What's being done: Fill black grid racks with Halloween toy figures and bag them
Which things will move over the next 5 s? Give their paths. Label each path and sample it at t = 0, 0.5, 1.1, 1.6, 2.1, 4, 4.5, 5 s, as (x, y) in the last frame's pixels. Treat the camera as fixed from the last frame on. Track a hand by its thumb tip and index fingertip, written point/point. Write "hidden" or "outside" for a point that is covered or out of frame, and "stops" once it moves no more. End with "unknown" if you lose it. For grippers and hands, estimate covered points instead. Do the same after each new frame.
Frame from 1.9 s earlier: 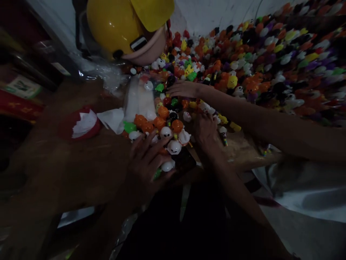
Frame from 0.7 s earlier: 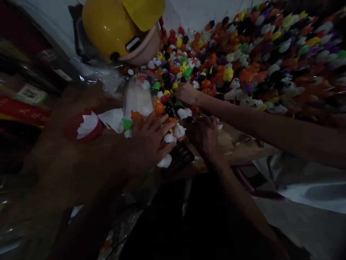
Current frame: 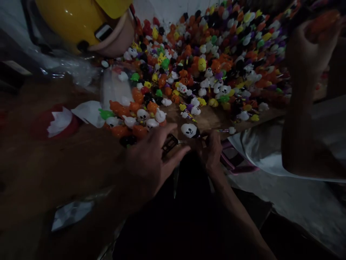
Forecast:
white ghost toy: (189, 130) (188, 137) (180, 148) (182, 141) (180, 131) (173, 161) (150, 175) (158, 165)
orange pumpkin toy: hidden hidden hidden hidden hidden (235, 60) (165, 128) (158, 133)
left hand: (182, 142)/(174, 122) (198, 140)/(188, 139) (189, 154)/(185, 146) (192, 147)/(188, 144) (152, 147)/(148, 137) (174, 170)/(177, 161) (159, 175)/(165, 171) (168, 167)/(173, 165)
right hand: (199, 139)/(196, 136) (215, 133)/(215, 126) (211, 62)/(208, 69) (186, 159)/(183, 157) (175, 142)/(175, 139) (226, 83)/(227, 87) (161, 137)/(163, 137) (159, 141)/(160, 141)

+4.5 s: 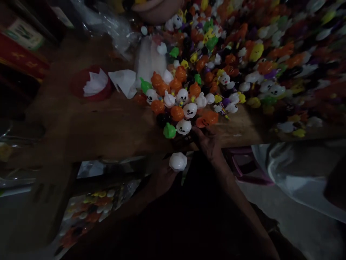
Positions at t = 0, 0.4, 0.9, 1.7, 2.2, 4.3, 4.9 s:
white ghost toy: (178, 162) (186, 152) (194, 146) (216, 122) (229, 109) (204, 111) (204, 111)
orange pumpkin toy: (207, 119) (197, 122) (197, 119) stops
left hand: (184, 164)/(189, 161) (195, 159)/(198, 158) (204, 156)/(204, 157) (202, 121)/(203, 109) (197, 123)/(205, 113) (229, 150)/(239, 136) (227, 138)/(225, 121)
right hand: (192, 127)/(192, 127) (188, 130)/(188, 130) (204, 137)/(201, 129) (203, 125)/(201, 126) (205, 120)/(205, 120) unknown

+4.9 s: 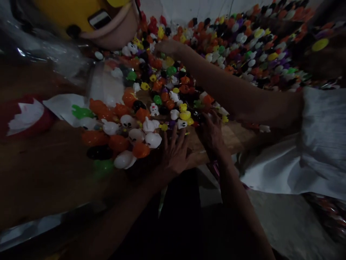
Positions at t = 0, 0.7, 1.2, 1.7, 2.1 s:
black toy figure: hidden hidden (199, 136) (164, 164) (140, 170)
left hand: (194, 154)/(190, 136) (163, 183)/(167, 171) (171, 176)/(173, 169) (137, 175)/(134, 167) (135, 173)/(138, 167)
right hand: (201, 125)/(201, 114) (207, 128)/(205, 124) (190, 147)/(193, 142) (142, 174)/(146, 173) (142, 173)/(139, 178)

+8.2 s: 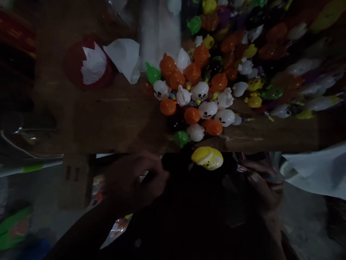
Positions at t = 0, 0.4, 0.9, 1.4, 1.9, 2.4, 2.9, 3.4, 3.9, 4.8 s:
yellow toy figure: (208, 157) (193, 172) (231, 146) (221, 143) (203, 148) (204, 153) (204, 153) (204, 153) (204, 153) hidden
white ghost toy with purple base: hidden hidden hidden hidden hidden (236, 166) (224, 147) (236, 142) (216, 141) (208, 139)
left hand: (164, 164)/(171, 160) (203, 182)/(198, 185) (188, 165)/(192, 160) (192, 160)/(195, 148) (203, 163)/(212, 148) (208, 150)/(214, 145) (204, 150)/(216, 143) (204, 151)/(217, 139) (206, 153)/(222, 132) (214, 141)/(217, 133)
right hand: (247, 169)/(241, 163) (210, 184)/(204, 175) (204, 148)/(204, 149) (199, 143)/(203, 150) (200, 146)/(197, 146) (266, 138)/(238, 135) (233, 154)/(233, 148) (220, 146)/(216, 145) (210, 141)/(208, 140) (296, 113)/(293, 104)

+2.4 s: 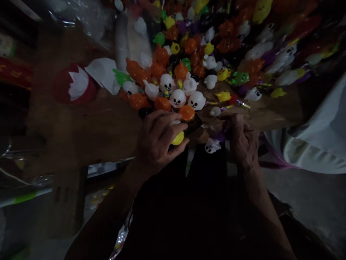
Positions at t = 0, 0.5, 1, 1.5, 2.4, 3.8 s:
white ghost toy with purple base: (214, 145) (204, 134) (209, 123) (194, 128) (185, 127) (185, 127)
left hand: (183, 135)/(185, 127) (180, 137)/(186, 124) (178, 136)/(186, 119) (182, 138)/(182, 107) (190, 127)/(190, 119) (189, 127)/(188, 117)
right hand: (233, 110)/(214, 119) (217, 140)/(217, 135) (199, 133)/(197, 133) (191, 131)/(190, 132) (265, 91)/(261, 83) (193, 123)/(194, 128)

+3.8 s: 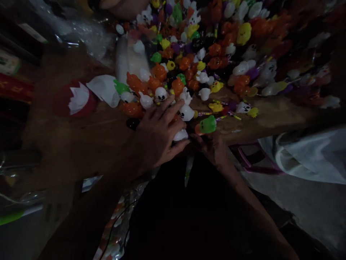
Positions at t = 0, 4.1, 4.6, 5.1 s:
green toy figure: (207, 126) (184, 131) stops

